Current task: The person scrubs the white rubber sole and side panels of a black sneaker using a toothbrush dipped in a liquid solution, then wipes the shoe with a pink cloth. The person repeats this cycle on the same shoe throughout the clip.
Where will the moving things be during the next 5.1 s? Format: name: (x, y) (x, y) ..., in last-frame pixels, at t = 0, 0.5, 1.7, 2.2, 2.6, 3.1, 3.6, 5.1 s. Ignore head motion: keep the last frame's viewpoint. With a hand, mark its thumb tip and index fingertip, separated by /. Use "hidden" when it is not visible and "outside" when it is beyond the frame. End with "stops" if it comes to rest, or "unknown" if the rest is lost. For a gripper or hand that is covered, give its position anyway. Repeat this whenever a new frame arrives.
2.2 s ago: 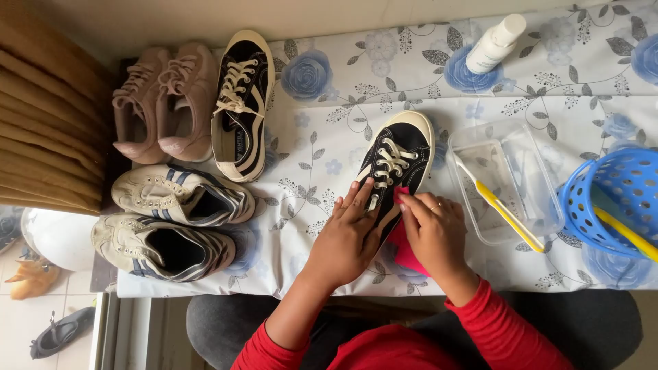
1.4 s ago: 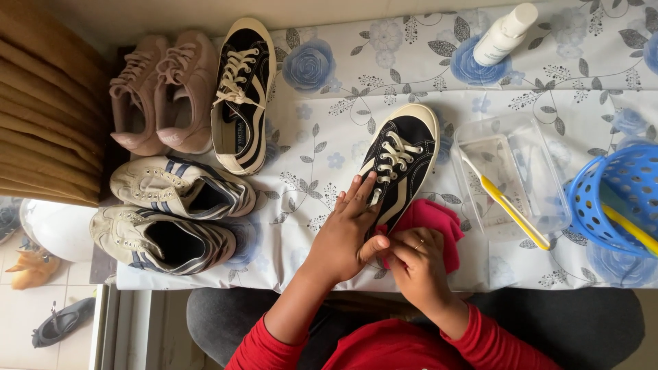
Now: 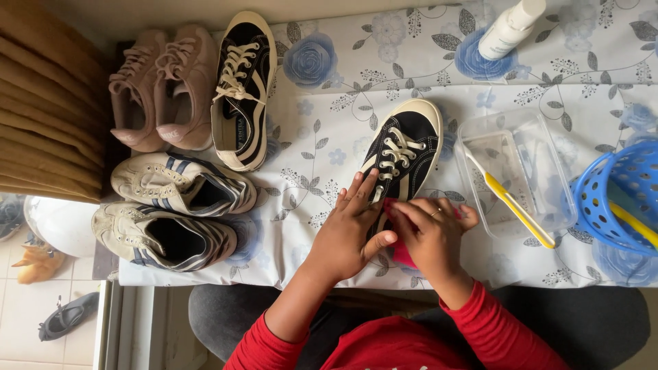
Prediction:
black sneaker with white stripe: (395, 169) (395, 169) (394, 169) (390, 181) stops
pink cloth: (407, 241) (408, 232) (418, 237) (456, 238) (428, 216) (430, 226) stops
yellow and white toothbrush: (507, 197) (507, 197) (507, 197) (507, 197) (501, 189) (505, 206) (489, 222) (521, 217)
left hand: (400, 239)/(381, 205) (394, 235)/(382, 203) (392, 234)/(381, 201) (454, 238)/(453, 201) (477, 234)/(488, 198) (478, 229)/(461, 170) (490, 227)/(462, 165) (482, 228)/(460, 163)
right hand: (398, 210)/(397, 209) (406, 192)/(407, 185) (416, 220)/(416, 218) (466, 226)/(459, 207) (512, 210)/(510, 182) (517, 231)/(515, 209) (495, 248)/(495, 229) (528, 240)/(524, 214)

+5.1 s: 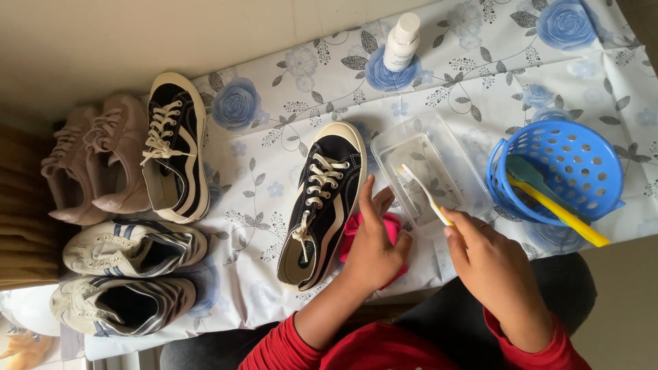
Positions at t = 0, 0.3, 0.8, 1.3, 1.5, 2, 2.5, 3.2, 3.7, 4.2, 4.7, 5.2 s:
black sneaker with white stripe: (323, 206) (323, 206) (323, 206) (323, 206) (323, 206) (322, 196) (320, 200) (316, 200) (318, 197) stops
yellow and white toothbrush: (441, 214) (423, 221) (425, 216) (426, 214) (424, 214) (386, 239) (376, 241) (367, 242) (380, 221) (378, 230) (379, 238) (371, 246)
left hand: (405, 233)/(371, 177) (407, 236)/(374, 178) (408, 236)/(380, 182) (408, 236)/(380, 182) (408, 235)/(379, 183) (341, 262)/(334, 225) (314, 257)/(320, 231) (323, 256)/(315, 231) (324, 256)/(313, 227) (320, 254)/(312, 227) (320, 254)/(313, 227) (318, 254)/(319, 231)
right hand: (450, 235)/(443, 211) (435, 247)/(428, 230) (440, 242)/(430, 220) (438, 241)/(431, 219) (435, 240)/(428, 218) (396, 262)/(389, 238) (382, 261)/(379, 241) (373, 264)/(369, 244) (384, 245)/(385, 223) (383, 251)/(382, 230) (383, 263)/(381, 243) (379, 271)/(372, 253)

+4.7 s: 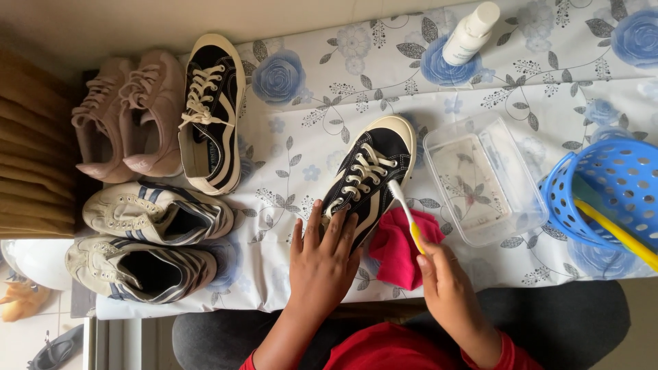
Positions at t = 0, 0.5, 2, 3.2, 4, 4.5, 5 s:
right hand: (420, 263)/(419, 242) (414, 270)/(409, 251) (427, 263)/(426, 240) (423, 252)/(424, 228) (421, 254)/(423, 232) (414, 261)/(415, 236) (415, 266)/(413, 241)

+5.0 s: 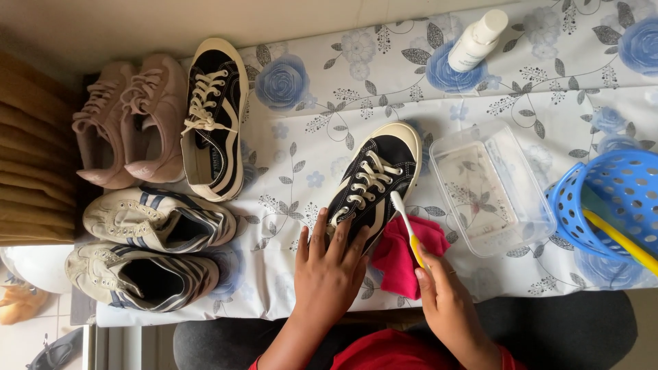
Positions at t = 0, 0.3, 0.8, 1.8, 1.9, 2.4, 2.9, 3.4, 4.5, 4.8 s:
pink cloth: (402, 255) (402, 255) (402, 255) (402, 255) (402, 255) (402, 255) (398, 256) (396, 244) (394, 247) (399, 241)
yellow and white toothbrush: (416, 247) (421, 240) (422, 243) (484, 214) (480, 213) (480, 198) (489, 205) stops
right hand: (420, 276)/(418, 251) (423, 265)/(422, 242) (426, 268)/(426, 245) (494, 242)/(498, 219) (492, 238)/(492, 216) (484, 228)/(487, 206) (398, 241)/(395, 236) (402, 207)/(397, 192) (395, 221)/(389, 200) (409, 208)/(411, 183)

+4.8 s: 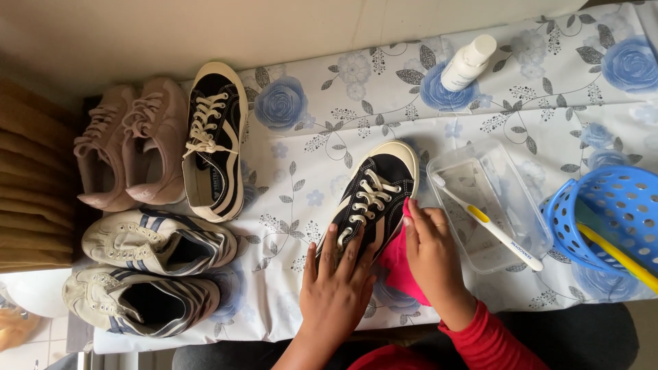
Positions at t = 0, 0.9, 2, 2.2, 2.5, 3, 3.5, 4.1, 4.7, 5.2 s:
black sneaker with white stripe: (369, 209) (368, 210) (368, 212) (368, 211) (368, 212) (368, 211) (367, 213) (365, 224) stops
pink cloth: (399, 257) (395, 266) (395, 270) (401, 259) (393, 269) (394, 267) (403, 272) (444, 269) (422, 256) (416, 256)
left hand: (373, 270)/(373, 244) (374, 269)/(373, 243) (372, 269)/(374, 243) (372, 271)/(373, 246) (372, 270)/(374, 243) (373, 270)/(373, 244) (373, 272)/(374, 245) (452, 289)/(453, 247) (463, 268)/(469, 252) (456, 274)/(468, 266)
right hand: (408, 225)/(409, 201) (395, 241)/(387, 217) (396, 245)/(385, 227) (409, 232)/(399, 209) (393, 244)/(387, 225) (397, 241)/(387, 219) (405, 266)/(389, 245) (482, 233)/(486, 203) (508, 240)/(493, 215) (513, 250)/(503, 236)

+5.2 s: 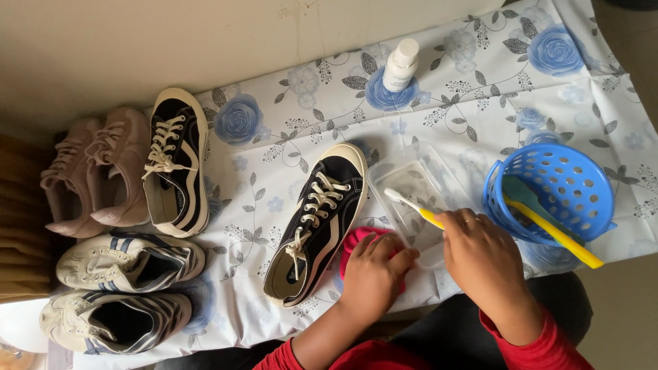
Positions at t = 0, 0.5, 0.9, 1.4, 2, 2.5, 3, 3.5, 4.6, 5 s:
yellow and white toothbrush: (434, 219) (435, 224) (434, 227) (427, 249) (420, 257) (435, 248) (417, 260) (430, 247) (432, 251) (433, 239)
left hand: (405, 261)/(415, 252) (412, 272)/(408, 245) (411, 259)/(378, 214) (411, 259)/(367, 207) (414, 256)/(374, 208) (411, 258)/(374, 215) (411, 253)/(381, 211) (412, 258)/(371, 213) (412, 256)/(383, 214) (412, 257)/(382, 215)
right hand: (453, 231)/(442, 220) (456, 239)/(441, 224) (453, 242)/(440, 224) (436, 271)/(432, 251) (431, 277)/(422, 266) (450, 270)/(441, 238) (440, 288)/(421, 253) (442, 270)/(433, 241) (443, 267)/(429, 246) (449, 267)/(434, 236)

